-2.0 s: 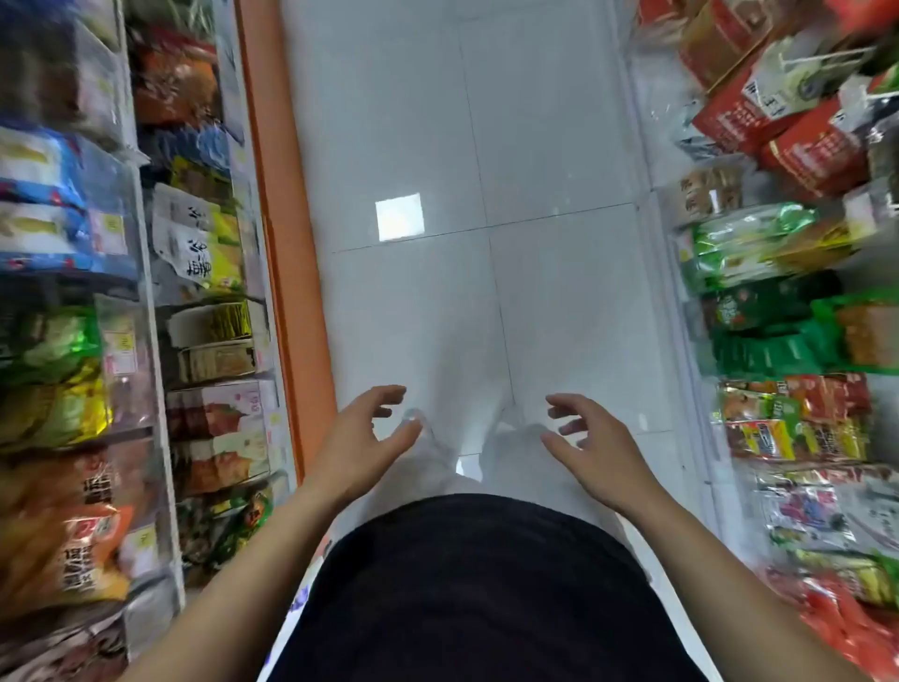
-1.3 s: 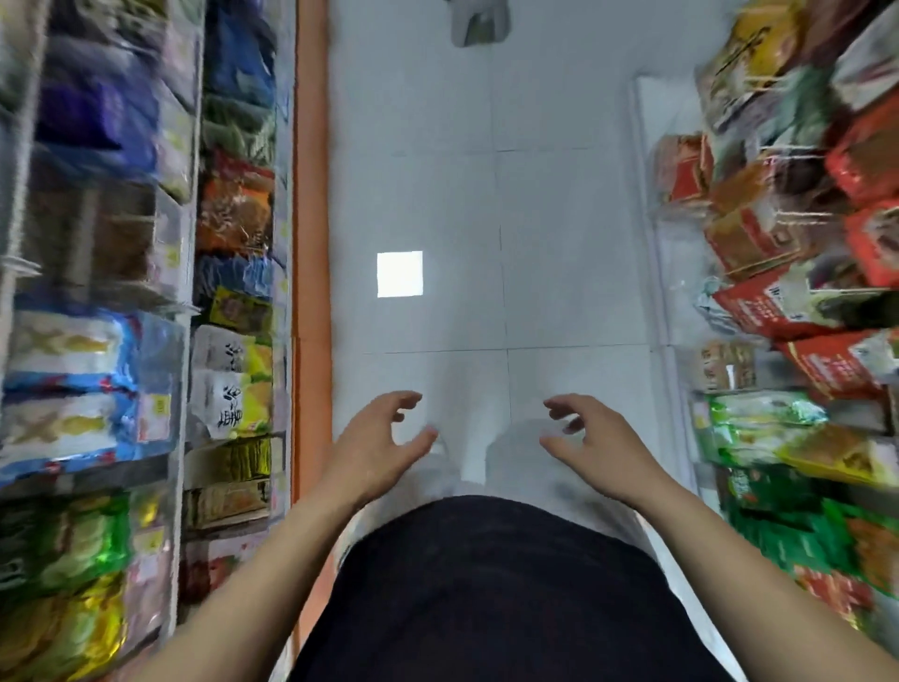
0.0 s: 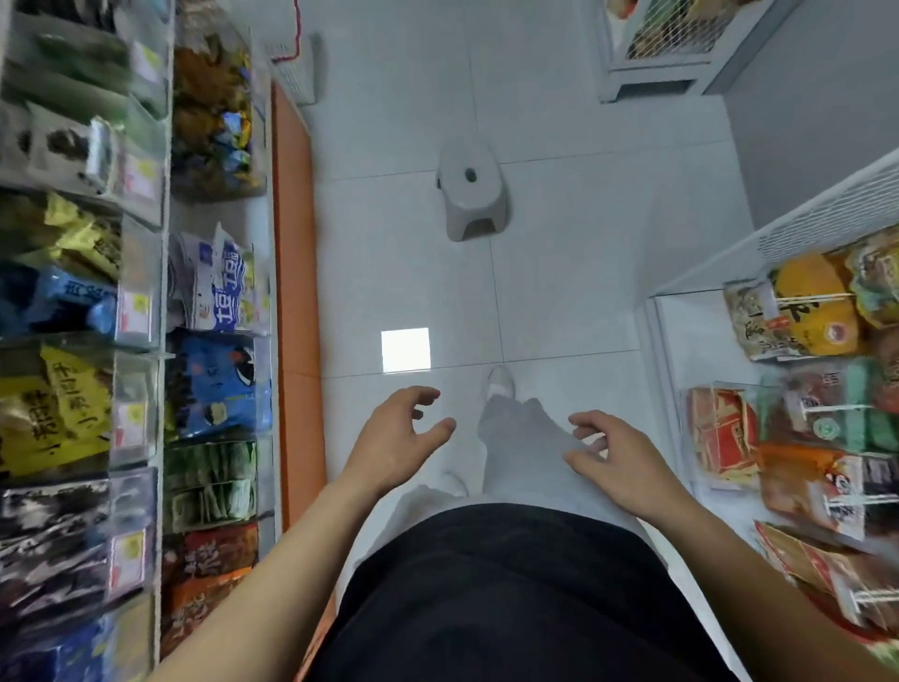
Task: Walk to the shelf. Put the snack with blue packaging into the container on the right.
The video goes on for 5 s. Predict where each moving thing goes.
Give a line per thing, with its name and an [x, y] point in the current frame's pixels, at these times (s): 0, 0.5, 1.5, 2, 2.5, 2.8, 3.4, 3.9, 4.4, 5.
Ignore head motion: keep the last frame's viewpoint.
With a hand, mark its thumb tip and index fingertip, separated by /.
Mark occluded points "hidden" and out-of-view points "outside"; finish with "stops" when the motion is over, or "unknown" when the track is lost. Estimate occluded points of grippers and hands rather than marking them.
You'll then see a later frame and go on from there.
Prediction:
blue and green snack packet: hidden hidden hidden hidden hidden hidden hidden [233, 134] [235, 136] [215, 111]
left hand: [450, 417]/[437, 391] [386, 214]/[374, 217] outside outside [232, 58]/[221, 71] [233, 105]/[215, 108] [229, 115]/[226, 114] [237, 132]/[210, 132] [236, 136]/[224, 134] [212, 115]/[203, 117]
right hand: [566, 454]/[566, 421] [478, 169]/[478, 156] outside outside [227, 24]/[219, 29] [224, 95]/[197, 88] [230, 95]/[204, 86] [240, 128]/[213, 125] [218, 102]/[216, 114] [213, 83]/[211, 81]

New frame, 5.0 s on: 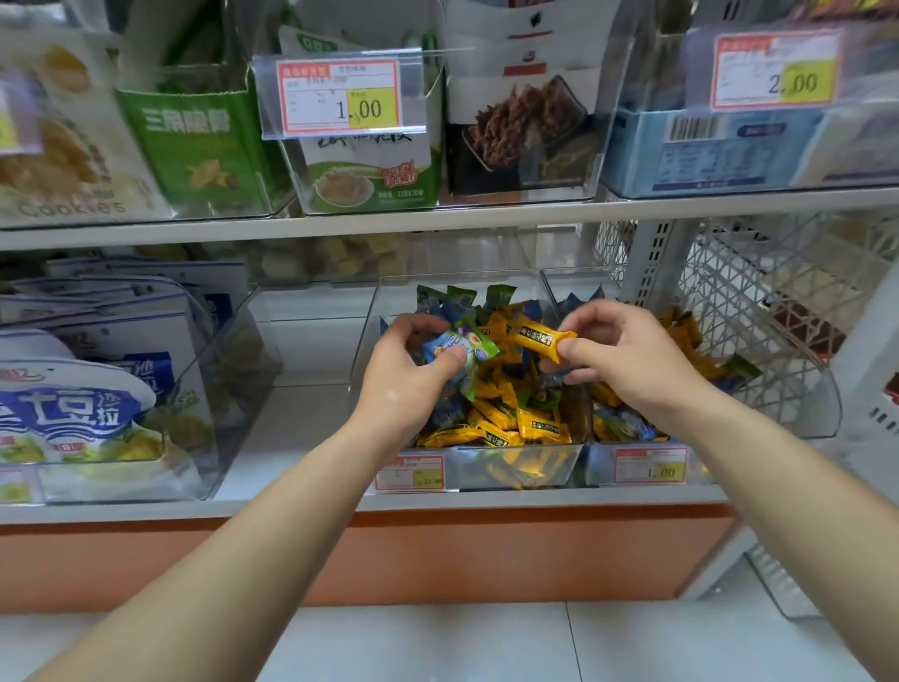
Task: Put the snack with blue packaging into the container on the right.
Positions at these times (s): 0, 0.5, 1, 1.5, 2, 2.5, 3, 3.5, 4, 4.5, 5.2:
blue and green snack packet: [458, 346] [469, 331] [564, 316] [618, 403] hidden hidden hidden hidden hidden hidden hidden
blue and green snack packet: hidden hidden [449, 391] [447, 384] [494, 343] [644, 307] [682, 365] hidden hidden hidden hidden
blue and green snack packet: hidden hidden hidden hidden hidden hidden [405, 390] [405, 399] [488, 365] [619, 305] hidden
left hand: [462, 346]/[448, 329] [477, 337]/[451, 319] [478, 412]/[459, 377] [469, 409]/[443, 379] [504, 331]/[499, 335] [441, 389]/[432, 366] [410, 395]/[400, 365] [423, 398]/[424, 374] [487, 357]/[477, 332] [479, 349]/[470, 322] [477, 329]/[465, 323]
right hand: [558, 343]/[558, 337] [484, 330]/[468, 320] [564, 311]/[569, 284] [614, 343]/[623, 327] [499, 315]/[480, 330] [612, 324]/[629, 286] [542, 394]/[522, 366] [523, 330]/[515, 315] [505, 323]/[475, 341] [582, 318]/[603, 285] [505, 299]/[489, 279]

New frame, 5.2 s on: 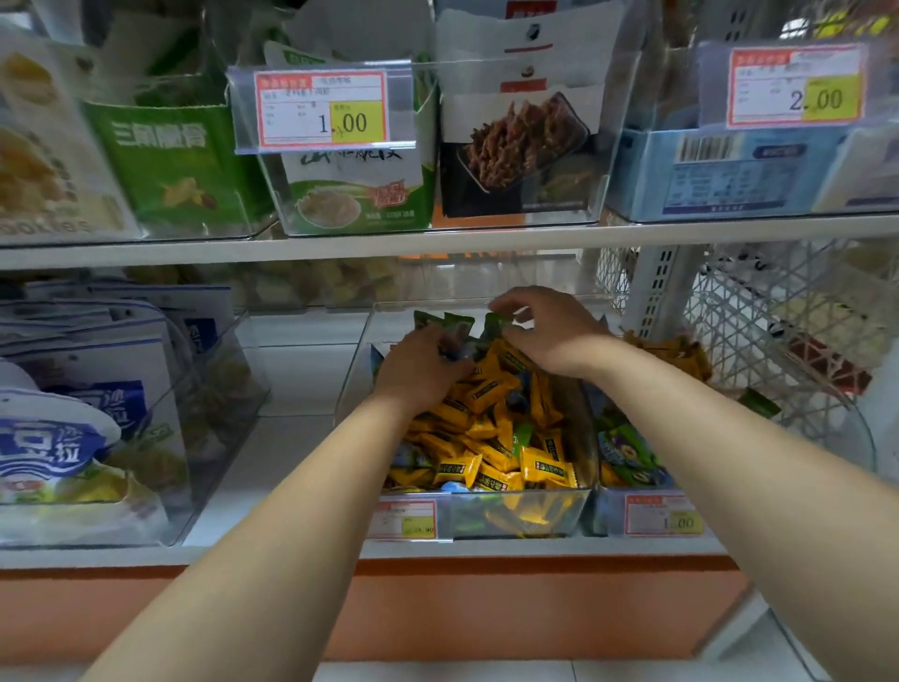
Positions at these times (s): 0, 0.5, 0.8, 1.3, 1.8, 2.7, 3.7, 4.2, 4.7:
blue and green snack packet: [452, 332] [413, 317] [434, 330] [428, 336] [418, 313] hidden hidden hidden hidden
blue and green snack packet: hidden [462, 327] [462, 327] [466, 332] [497, 311] hidden hidden hidden hidden
blue and green snack packet: hidden hidden hidden hidden hidden hidden hidden [427, 416] [469, 389]
left hand: [474, 359]/[461, 352] [423, 324]/[407, 301] [442, 334]/[436, 323] [448, 347]/[433, 324] [425, 325]/[418, 302] [479, 383]/[458, 378] [434, 423]/[415, 393] [453, 429]/[443, 401] [482, 403]/[473, 364]
right hand: [503, 328]/[487, 306] [473, 341]/[479, 322] [489, 337]/[485, 324] [457, 307]/[466, 325] [492, 283]/[490, 296] [600, 330]/[595, 336] [430, 415]/[420, 386] [607, 376]/[599, 367] [487, 377]/[484, 361]

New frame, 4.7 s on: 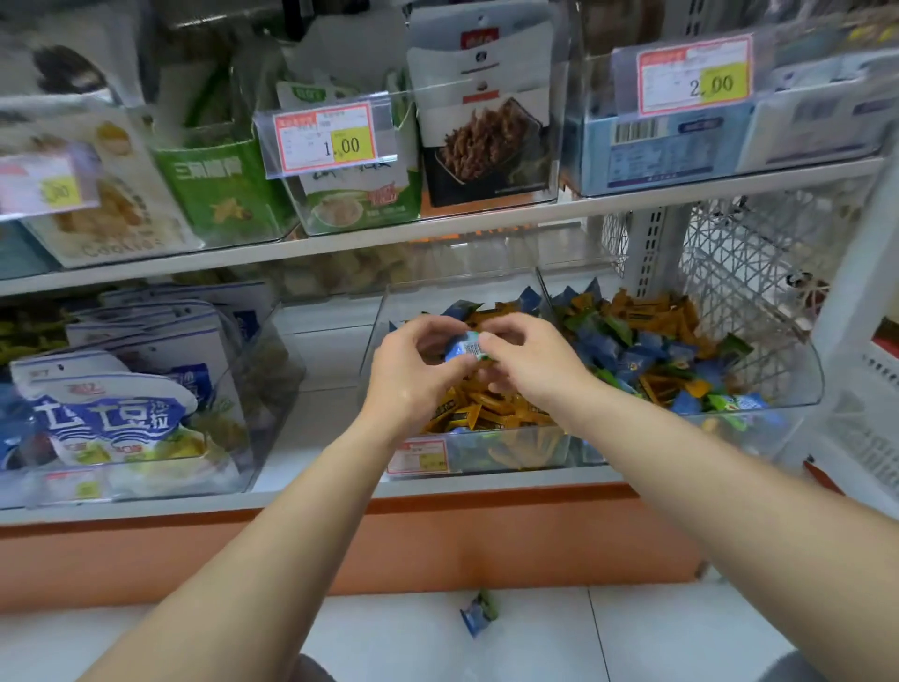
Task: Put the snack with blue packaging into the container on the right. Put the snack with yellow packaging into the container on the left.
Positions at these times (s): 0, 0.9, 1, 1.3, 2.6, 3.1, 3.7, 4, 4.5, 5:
blue and green snack packet: [479, 612] [479, 612] [479, 612] [483, 610] [628, 318] hidden hidden hidden hidden hidden
blue and green snack packet: hidden hidden hidden hidden hidden [388, 388] [412, 368] [392, 352] [317, 342] [312, 378]
left hand: [475, 357]/[466, 327] [476, 612]/[475, 617] [472, 643]/[470, 636] [487, 635]/[476, 600] [386, 406]/[360, 360] [405, 435]/[379, 383] [387, 423]/[368, 377] [391, 366]/[365, 326] [337, 349]/[311, 323] [329, 387]/[311, 364]
right hand: [479, 337]/[478, 325] [501, 570]/[506, 566] [516, 620]/[520, 617] [544, 649]/[539, 642] [608, 321]/[616, 317] [381, 410]/[375, 375] [405, 362]/[403, 352] [393, 327]/[397, 318] [395, 323]/[393, 329] [382, 386]/[390, 381]

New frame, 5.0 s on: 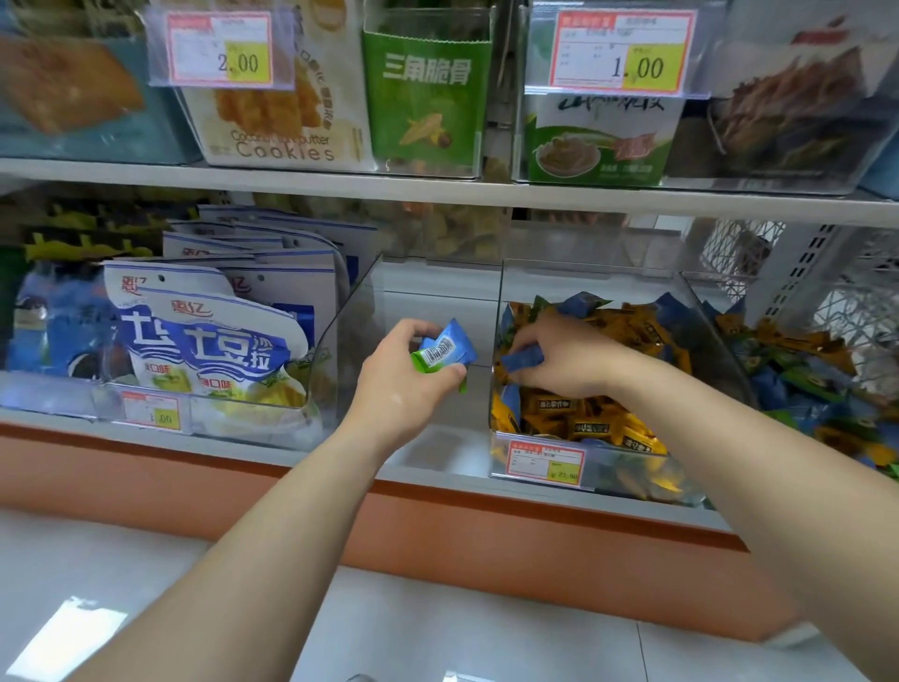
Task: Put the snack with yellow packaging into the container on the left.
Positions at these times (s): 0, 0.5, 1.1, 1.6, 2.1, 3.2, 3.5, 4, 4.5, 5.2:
blue and green snack packet: [444, 349] [440, 343] [683, 355] [840, 361] hidden hidden hidden hidden hidden hidden
blue and green snack packet: [524, 359] [525, 357] [756, 347] outside hidden hidden hidden hidden hidden hidden
blue and green snack packet: hidden hidden hidden hidden [693, 309] [788, 305] [754, 327] [783, 324] [766, 331] [782, 337]
blue and green snack packet: hidden hidden hidden hidden hidden [610, 294] [610, 294] [634, 313] [607, 308] [669, 288]
left hand: [462, 364]/[445, 333] [462, 360]/[444, 329] [723, 379]/[679, 331] [865, 387]/[802, 311] [677, 305]/[673, 295] [681, 360]/[681, 349] [639, 342]/[626, 342] [631, 326]/[627, 298] [604, 315]/[593, 300] [674, 301]/[653, 287]
right hand: [506, 372]/[513, 368] [519, 365]/[528, 371] [706, 337]/[682, 342] [828, 330]/[881, 313] [766, 314]/[786, 284] [764, 310]/[766, 287] [745, 330]/[734, 310] [771, 323]/[774, 319] [749, 331]/[758, 326] [769, 336]/[777, 332]

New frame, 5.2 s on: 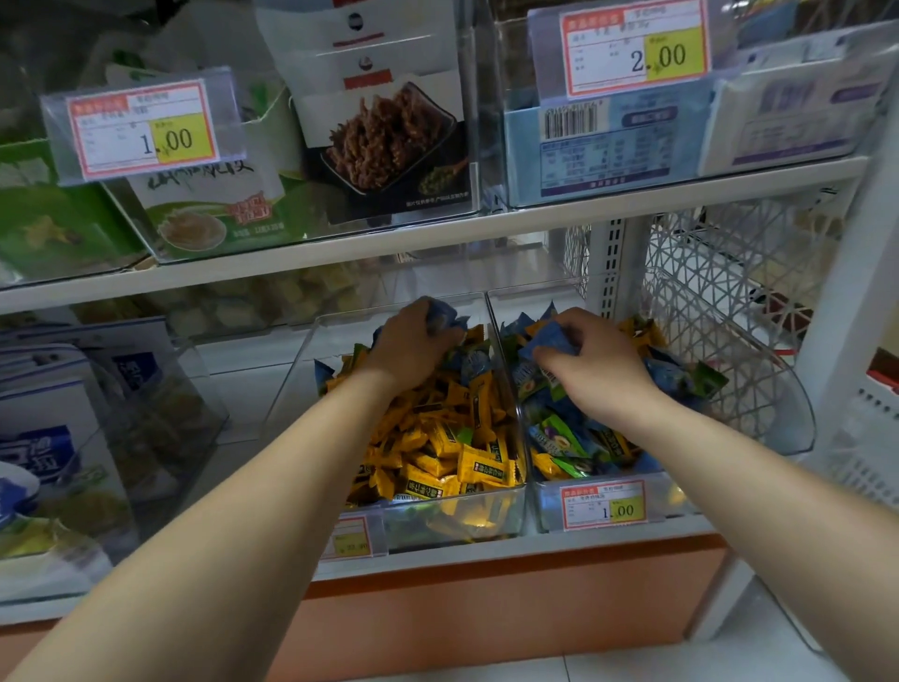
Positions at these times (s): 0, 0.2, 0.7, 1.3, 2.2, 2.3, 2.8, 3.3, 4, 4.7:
blue and green snack packet: [548, 342] [549, 344] [587, 319] hidden hidden hidden hidden hidden hidden hidden
blue and green snack packet: [442, 316] [474, 339] [442, 319] [564, 314] hidden hidden hidden hidden hidden hidden
blue and green snack packet: hidden hidden hidden hidden [301, 383] [301, 383] [293, 372] [293, 392] [245, 385] [253, 383]
blue and green snack packet: hidden hidden hidden hidden [387, 340] [387, 340] [387, 340] [374, 347] [326, 346] [249, 395]
left hand: [462, 326]/[448, 316] [498, 362]/[473, 336] [458, 349]/[442, 309] [586, 331]/[542, 279] [391, 445]/[388, 413] [389, 437]/[385, 400] [267, 362]/[239, 345] [268, 387]/[253, 372] [208, 373]/[196, 351] [189, 364]/[201, 355]
right hand: [535, 344]/[537, 339] [533, 347]/[540, 345] [562, 323]/[575, 301] [607, 315]/[612, 283] [422, 387]/[430, 376] [431, 371]/[428, 362] [366, 320]/[356, 313] [367, 373]/[362, 354] [308, 349]/[309, 326] [261, 382]/[257, 365]

